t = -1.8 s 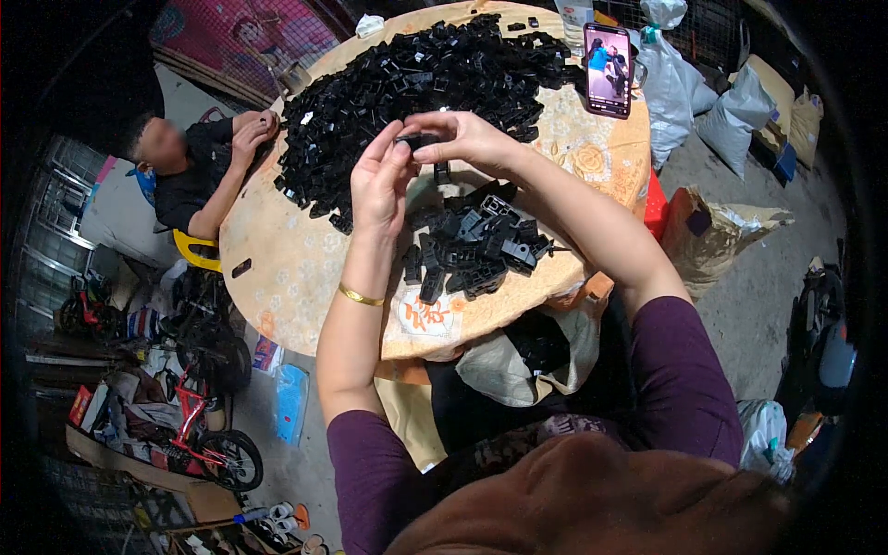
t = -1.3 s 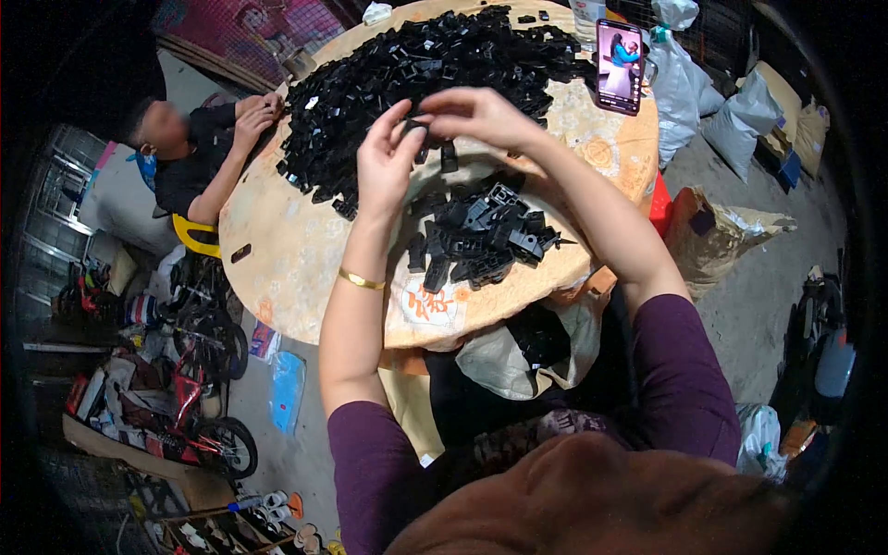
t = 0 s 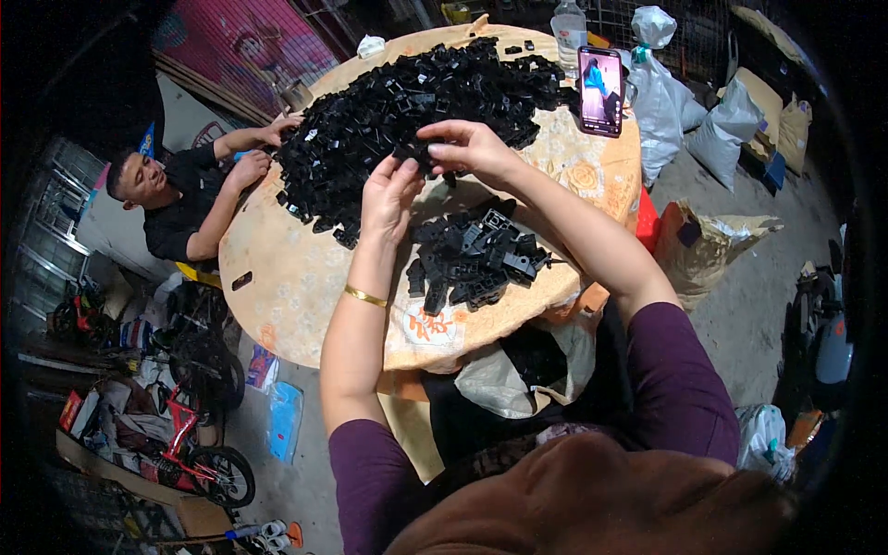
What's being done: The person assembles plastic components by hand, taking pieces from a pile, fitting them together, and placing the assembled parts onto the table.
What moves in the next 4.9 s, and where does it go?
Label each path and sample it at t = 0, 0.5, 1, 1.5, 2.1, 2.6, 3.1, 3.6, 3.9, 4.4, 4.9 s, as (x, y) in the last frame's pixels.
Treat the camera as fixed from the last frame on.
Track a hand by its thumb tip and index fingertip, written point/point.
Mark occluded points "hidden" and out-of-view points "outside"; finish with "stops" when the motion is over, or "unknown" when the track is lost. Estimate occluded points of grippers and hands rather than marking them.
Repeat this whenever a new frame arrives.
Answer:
black plastic buckle piece: hidden hidden hidden hidden hidden hidden (414, 168) (417, 167) (412, 178) (424, 174) (425, 185)
left hand: (417, 164)/(416, 151) (411, 161)/(413, 145) (401, 164)/(410, 150) (414, 165)/(405, 145) (410, 163)/(405, 154) (423, 189)/(421, 196) (416, 175)/(410, 157) (403, 160)/(411, 148) (400, 162)/(415, 162) (423, 174)/(429, 166) (438, 186)/(442, 170)
right hand: (431, 146)/(418, 131) (427, 163)/(421, 142) (430, 168)/(421, 150) (427, 167)/(430, 147) (420, 182)/(424, 157) (475, 169)/(464, 160) (437, 175)/(447, 152) (428, 169)/(415, 149) (428, 181)/(413, 166) (433, 176)/(412, 155) (446, 146)/(442, 134)

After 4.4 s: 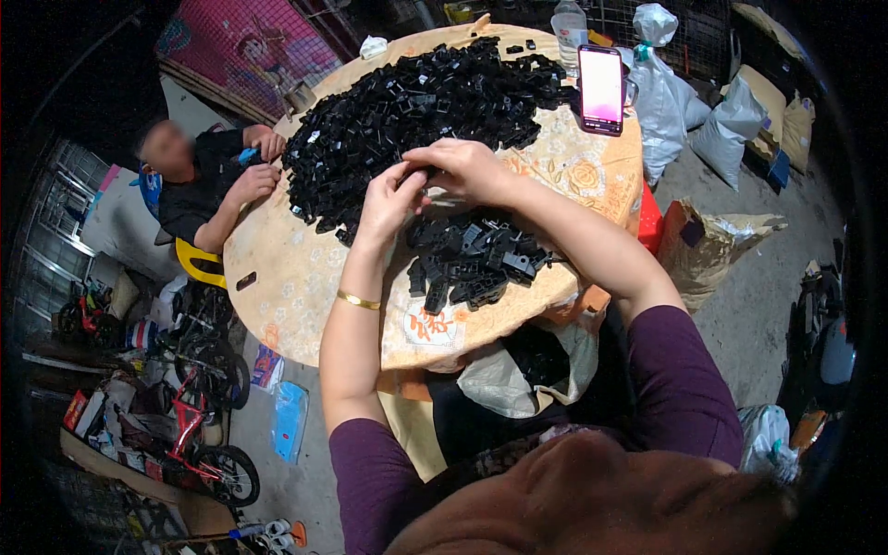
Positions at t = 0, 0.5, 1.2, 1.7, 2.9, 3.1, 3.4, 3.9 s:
black plastic buckle piece: hidden hidden (417, 178) (403, 167) (412, 188) (425, 184) (408, 173) (414, 216)
left hand: (423, 174)/(430, 166) (439, 187)/(442, 171) (431, 187)/(412, 175) (416, 170)/(402, 150) (395, 157)/(419, 164) (421, 176)/(430, 169) (412, 172)/(417, 156) (380, 184)/(375, 189)
right hand: (434, 177)/(411, 156) (446, 146)/(442, 134) (459, 171)/(448, 157) (430, 174)/(433, 149) (431, 188)/(405, 161) (434, 182)/(409, 149) (443, 135)/(435, 114) (434, 197)/(437, 189)

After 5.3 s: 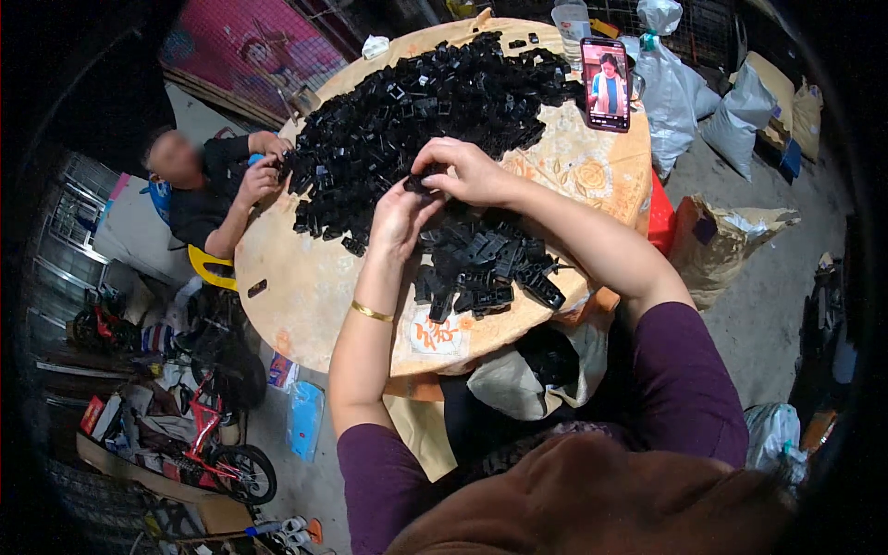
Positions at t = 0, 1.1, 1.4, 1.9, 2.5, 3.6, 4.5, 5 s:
black plastic buckle piece: (420, 183) (414, 169) (405, 185) (460, 199) (462, 198) hidden hidden hidden
black plastic buckle piece: hidden hidden hidden hidden hidden (417, 193) (435, 210) hidden
left hand: (421, 187)/(428, 172) (410, 177)/(404, 161) (412, 172)/(408, 161) (456, 214)/(461, 201) (452, 169)/(432, 164) (405, 178)/(411, 172) (440, 224)/(446, 203) (427, 179)/(430, 172)
right hand: (427, 180)/(416, 165) (424, 179)/(423, 158) (421, 195)/(412, 163) (492, 135)/(472, 119) (455, 141)/(450, 127) (426, 196)/(417, 181) (446, 140)/(452, 136) (471, 170)/(465, 162)

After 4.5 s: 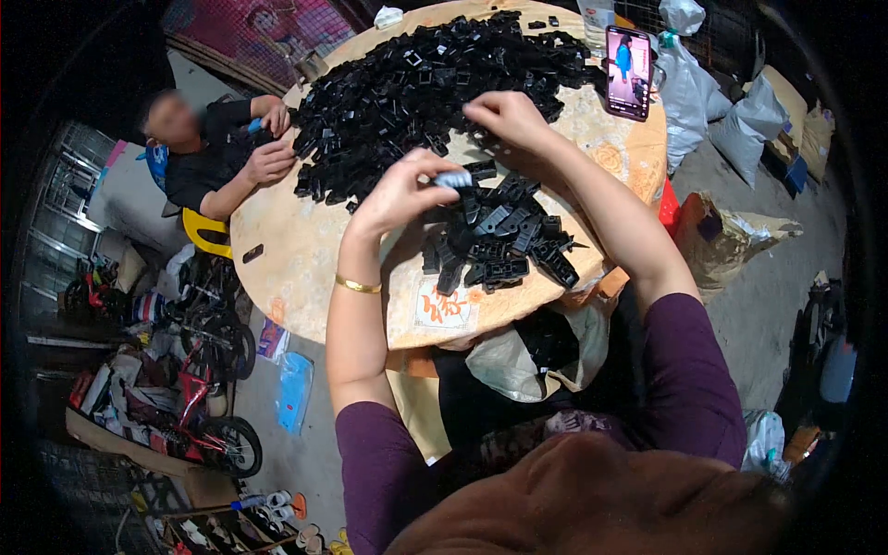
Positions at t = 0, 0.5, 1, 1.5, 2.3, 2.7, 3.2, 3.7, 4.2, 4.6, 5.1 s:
black plastic buckle piece: hidden hidden (445, 148) (432, 137) (437, 137) (425, 136) hidden hidden hidden hidden hidden
black plastic buckle piece: hidden hidden hidden hidden hidden hidden hidden (485, 121) (428, 148) (424, 139) (422, 133)
left hand: (454, 194)/(461, 173) (440, 149)/(443, 142) (442, 160)/(438, 140) (434, 149)/(431, 140) (435, 135)/(443, 130) (431, 133)/(435, 123) (499, 157)/(503, 155) (479, 141)/(477, 125) (424, 147)/(430, 142) (421, 145)/(417, 132) (429, 143)/(414, 125)
right hand: (465, 111)/(469, 108) (485, 144)/(479, 136) (473, 149)/(457, 123) (446, 143)/(438, 122) (440, 156)/(428, 118) (443, 145)/(432, 125) (506, 104)/(521, 98) (499, 104)/(506, 100) (444, 153)/(444, 142) (444, 150)/(444, 139) (444, 148)/(445, 133)

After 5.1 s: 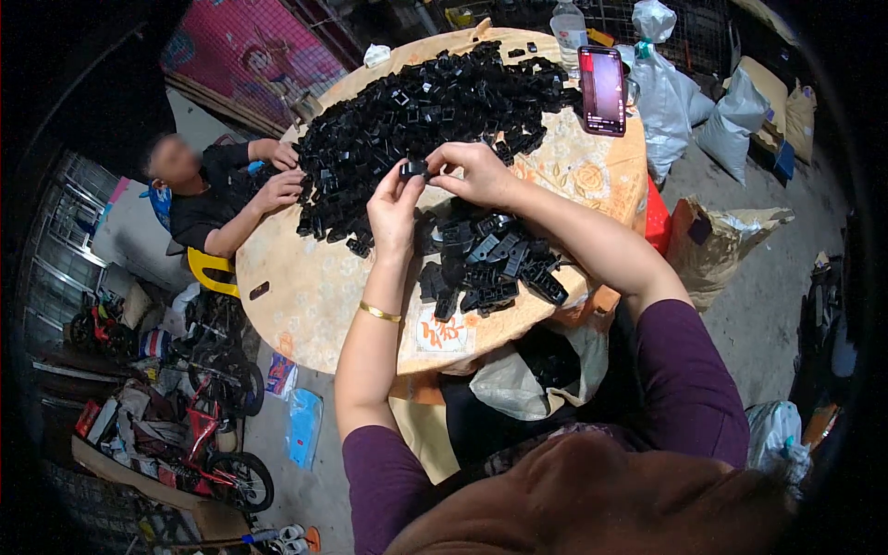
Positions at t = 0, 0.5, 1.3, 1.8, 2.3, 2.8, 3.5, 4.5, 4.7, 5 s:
black plastic buckle piece: (413, 169) (416, 177) (466, 201) hidden hidden hidden hidden hidden hidden hidden
black plastic buckle piece: hidden hidden hidden (465, 151) (422, 170) (424, 172) (431, 175) hidden hidden hidden
small black plastic frame: hidden hidden (484, 139) (468, 111) (436, 168) (433, 171) (436, 172) hidden hidden hidden
small black plastic frame: hidden hidden hidden hidden hidden hidden hidden hidden (506, 97) (487, 96)
left hand: (420, 178)/(406, 161) (423, 180)/(418, 163) (449, 180)/(449, 168) (464, 162)/(461, 148) (423, 179)/(417, 165) (421, 179)/(416, 163) (442, 195)/(431, 170) (462, 160)/(457, 145) (490, 149)/(476, 134) (490, 140)/(484, 136)
right hand: (435, 182)/(434, 168) (433, 193)/(422, 168) (477, 138)/(479, 123) (467, 127)/(464, 101) (436, 186)/(425, 158) (432, 186)/(421, 158) (427, 190)/(422, 168) (491, 150)/(487, 142) (497, 101)/(502, 86) (479, 102)/(483, 84)

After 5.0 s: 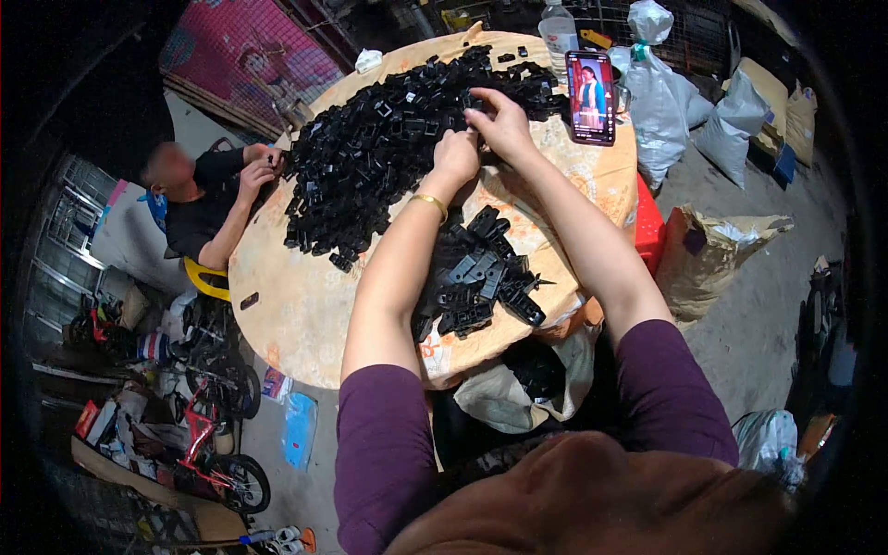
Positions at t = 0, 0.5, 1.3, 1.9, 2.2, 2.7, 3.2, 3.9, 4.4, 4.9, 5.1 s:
black plastic buckle piece: hidden (409, 175) (405, 183) (404, 196) (408, 238) hidden hidden hidden hidden hidden hidden
small black plastic frame: (473, 104) (421, 152) (411, 178) hidden hidden hidden hidden hidden hidden hidden hidden
large bunch of assembled black buckles: (481, 286) (481, 286) (481, 286) (481, 286) (481, 286) (484, 309) (531, 366) hidden hidden hidden hidden
small bunch of assembled black buckles: hidden (448, 237) (448, 237) (448, 237) (448, 237) (448, 237) (448, 237) (450, 259) (512, 327) hidden hidden
left hand: (478, 148)/(473, 144) (416, 182)/(419, 172) (406, 190)/(406, 170) (402, 187)/(409, 177) (412, 248)/(402, 227) (484, 323)/(455, 292) (547, 422)/(544, 392) (412, 216)/(427, 211) (520, 326)/(510, 287) (553, 405)/(557, 385) (559, 423)/(570, 406)
right hand: (464, 111)/(470, 91) (418, 167)/(414, 141) (416, 187)/(408, 164) (418, 205)/(405, 173) (481, 203)/(469, 179) (498, 313)/(494, 269) (552, 397)/(545, 364) (438, 229)/(438, 217) (514, 337)/(509, 298) (574, 425)/(572, 414) (577, 443)/(571, 435)

